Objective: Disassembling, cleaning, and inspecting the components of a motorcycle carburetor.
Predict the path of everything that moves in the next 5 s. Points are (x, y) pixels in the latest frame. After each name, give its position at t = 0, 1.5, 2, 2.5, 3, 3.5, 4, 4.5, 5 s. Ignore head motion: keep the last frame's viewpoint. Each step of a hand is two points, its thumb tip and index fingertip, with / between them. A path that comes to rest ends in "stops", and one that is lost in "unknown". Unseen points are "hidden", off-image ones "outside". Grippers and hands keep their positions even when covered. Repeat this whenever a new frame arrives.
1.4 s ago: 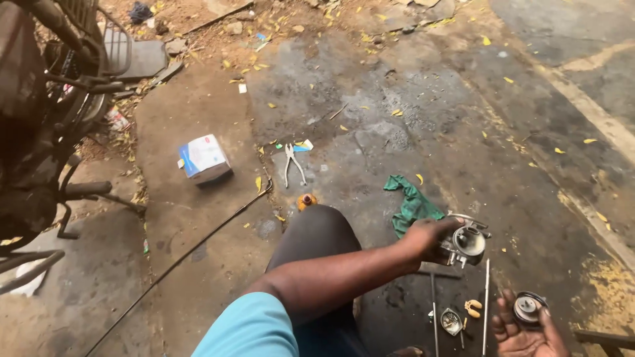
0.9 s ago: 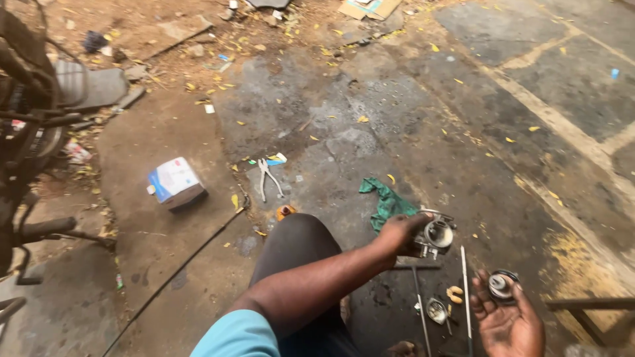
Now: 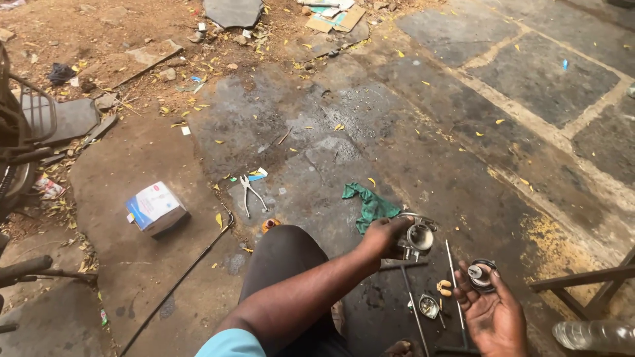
silver metal carburetor body: (416, 238) (433, 239) (435, 245) (425, 279) (424, 290) (421, 285) (423, 285) (423, 288) (424, 290)
black diaphragm slide with needle: (481, 275) (496, 278) (507, 278) (487, 283) (467, 286) (467, 286) (466, 291) (462, 294) (461, 291)
left hand: (408, 218)/(409, 226) (424, 220)/(419, 231) (427, 225)/(421, 224) (439, 254)/(427, 262) (442, 269)/(420, 270) (440, 267)/(435, 268) (442, 267)/(438, 267) (441, 274)/(438, 271) (443, 275)/(438, 272)
right hand: (496, 274)/(478, 267) (508, 287)/(499, 273) (524, 288)/(510, 277) (503, 290)/(490, 278) (472, 296)/(458, 283) (469, 300)/(456, 287) (466, 306)/(455, 291) (459, 312)/(446, 302) (462, 305)/(439, 292)

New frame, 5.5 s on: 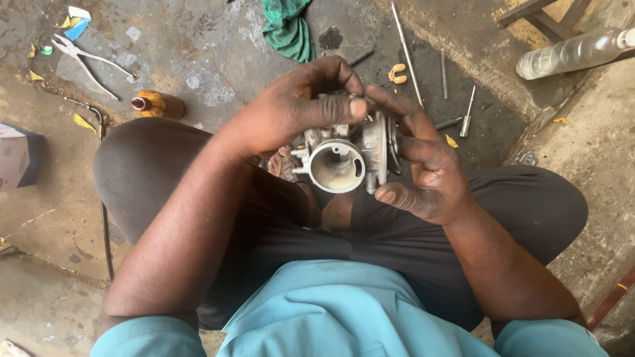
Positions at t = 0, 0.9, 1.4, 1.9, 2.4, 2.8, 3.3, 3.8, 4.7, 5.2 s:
silver metal carburetor body: (343, 155) (369, 148) (388, 130) (379, 133) (382, 119) (382, 119) (389, 119) (388, 120) (386, 115) (380, 108)
black diaphragm slide with needle: (393, 142) hidden hidden (417, 118) (419, 119) (421, 120) (423, 122) (423, 122) (430, 119) (431, 113)
left hand: (361, 111)/(359, 99) (368, 71)/(370, 102) (381, 118)/(378, 76) (384, 143)/(377, 73) (390, 148)/(365, 48) (377, 151)/(385, 71) (383, 151)/(387, 79) (382, 149)/(385, 82) (382, 145)/(380, 79) (381, 140)/(375, 73)
right hand: (379, 200)/(367, 159) (389, 198)/(381, 148) (446, 132)/(409, 110) (431, 122)/(405, 119) (425, 112)/(393, 114) (426, 108)/(388, 107) (428, 132)/(408, 117) (430, 135)/(409, 113) (440, 131)/(420, 100) (440, 130)/(420, 102)

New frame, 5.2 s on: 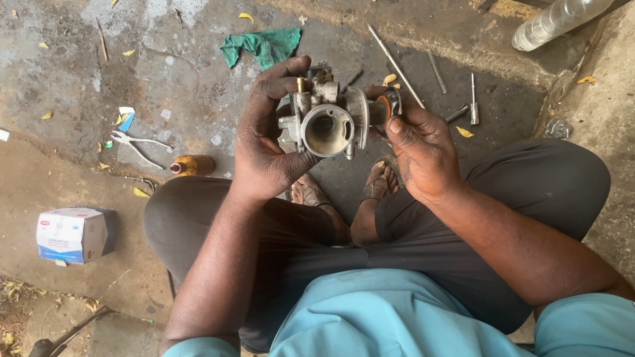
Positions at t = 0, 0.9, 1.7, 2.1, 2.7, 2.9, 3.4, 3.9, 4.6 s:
silver metal carburetor body: (323, 119) (327, 120) (341, 132) (330, 124) (338, 130) (338, 130) (333, 120) (288, 154) (310, 309)
black diaphragm slide with needle: (383, 109) (374, 118) (362, 130) (347, 122) (356, 131) (358, 131) (373, 137) (448, 104) (550, 281)
left hand: (337, 145)/(305, 92) (331, 144)/(310, 80) (320, 118)/(332, 94) (302, 113)/(321, 83) (317, 116)/(321, 82) (317, 118)/(323, 82) (310, 106)/(324, 83) (257, 163)/(273, 130) outside/(276, 338)
right hand: (393, 123)/(373, 103) (376, 155)/(366, 127) (358, 165)/(367, 114) (370, 138)/(379, 100) (351, 157)/(359, 125) (360, 147)/(366, 121) (394, 119)/(391, 109) (486, 66)/(478, 68) (555, 265)/(563, 239)

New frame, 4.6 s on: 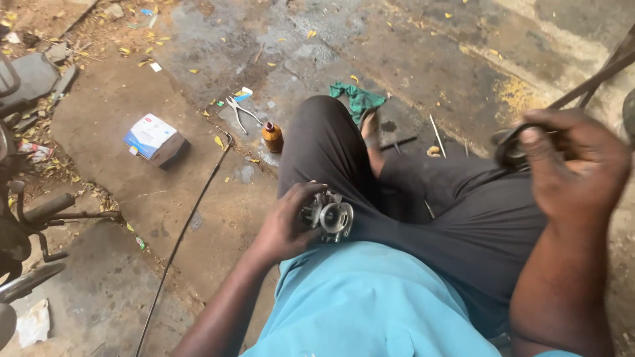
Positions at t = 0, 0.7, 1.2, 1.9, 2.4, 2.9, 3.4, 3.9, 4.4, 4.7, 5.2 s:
silver metal carburetor body: (330, 216) (334, 192) (337, 189) (316, 177) stops
black diaphragm slide with needle: (521, 148) (398, 162) (370, 155) (379, 165) (383, 161) (385, 151) (379, 147) (384, 157) (385, 159) (384, 148) (384, 151)
left hand: (321, 231)/(323, 185) (344, 189)/(333, 163) (365, 162)/(361, 149) (365, 156)/(368, 160) (363, 158)/(367, 156) (369, 153)/(372, 149) (377, 141)/(375, 144) (373, 152)/(374, 156) (375, 152)/(378, 156) (371, 142)/(375, 144) (373, 147)/(374, 147)
right hand: (526, 127)/(532, 115) (395, 154)/(396, 147) (373, 151)/(373, 144) (393, 162)/(390, 159) (399, 160)/(396, 149) (403, 149)/(400, 143) (391, 149)/(394, 139) (400, 153)/(397, 149) (400, 152)/(400, 145) (402, 151)/(399, 147) (400, 154)/(397, 152)

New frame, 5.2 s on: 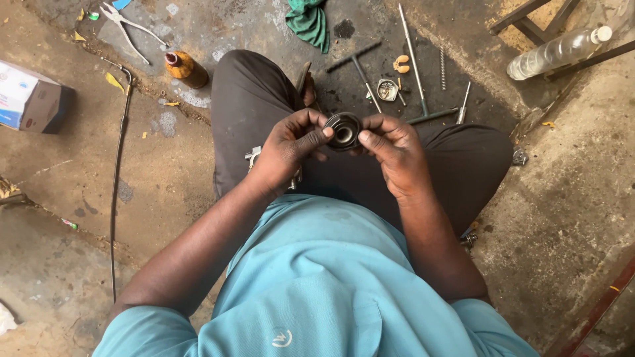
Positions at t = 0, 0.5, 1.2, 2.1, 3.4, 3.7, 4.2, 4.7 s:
black diaphragm slide with needle: (343, 132) (347, 146) (349, 149) (329, 131) (271, 98) (292, 98) (336, 148) (348, 143)
green cloth rag: (308, 20) (308, 20) (308, 20) (308, 20) hidden (473, 74) (355, 127) (384, 122)
left hand: (328, 131)/(329, 128) (330, 143)/(332, 139) (333, 145)/(336, 147) (316, 124)/(316, 128) (256, 104)/(258, 101) (277, 109)/(274, 103) (336, 160)/(341, 132) (338, 153)/(342, 150)
right hand: (365, 134)/(360, 129) (371, 131)/(362, 125) (373, 136)/(370, 123) (369, 101)/(366, 96) unknown

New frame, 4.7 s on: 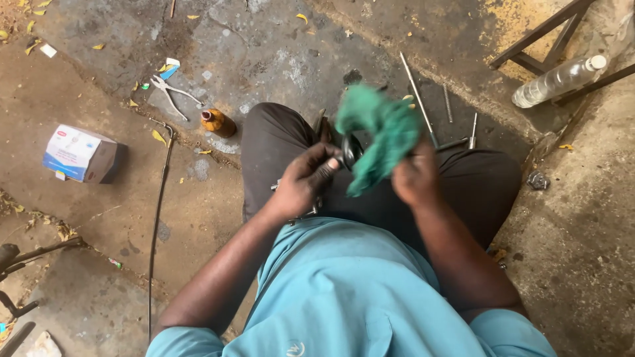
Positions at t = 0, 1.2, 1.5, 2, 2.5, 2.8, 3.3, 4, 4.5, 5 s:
black diaphragm slide with needle: (346, 153) (342, 168) (343, 179) (346, 168) (351, 169) (351, 169) (352, 170) (322, 146) (327, 155) (331, 150)
green cloth rag: (381, 133) (439, 122) (360, 165) (399, 156) (379, 158) (414, 148) (387, 154) (357, 175) (362, 137) (411, 166)
left hand: (336, 162)/(342, 160) (333, 177)/(330, 163) (346, 190)/(349, 170) (339, 181)/(336, 163) (342, 185)/(346, 172) (337, 180)/(341, 166) (346, 184)/(340, 170) (314, 154)/(319, 151) (330, 161)/(341, 159) (320, 154)/(335, 150)
right hand: (393, 148)/(388, 143) (462, 133)/(444, 112) (356, 173)/(359, 152) (435, 154)/(410, 133) (389, 146)/(380, 146) (438, 142)/(418, 127) (410, 143)/(399, 152) (358, 174)/(363, 161) (341, 173)/(342, 159) (413, 160)/(410, 145)

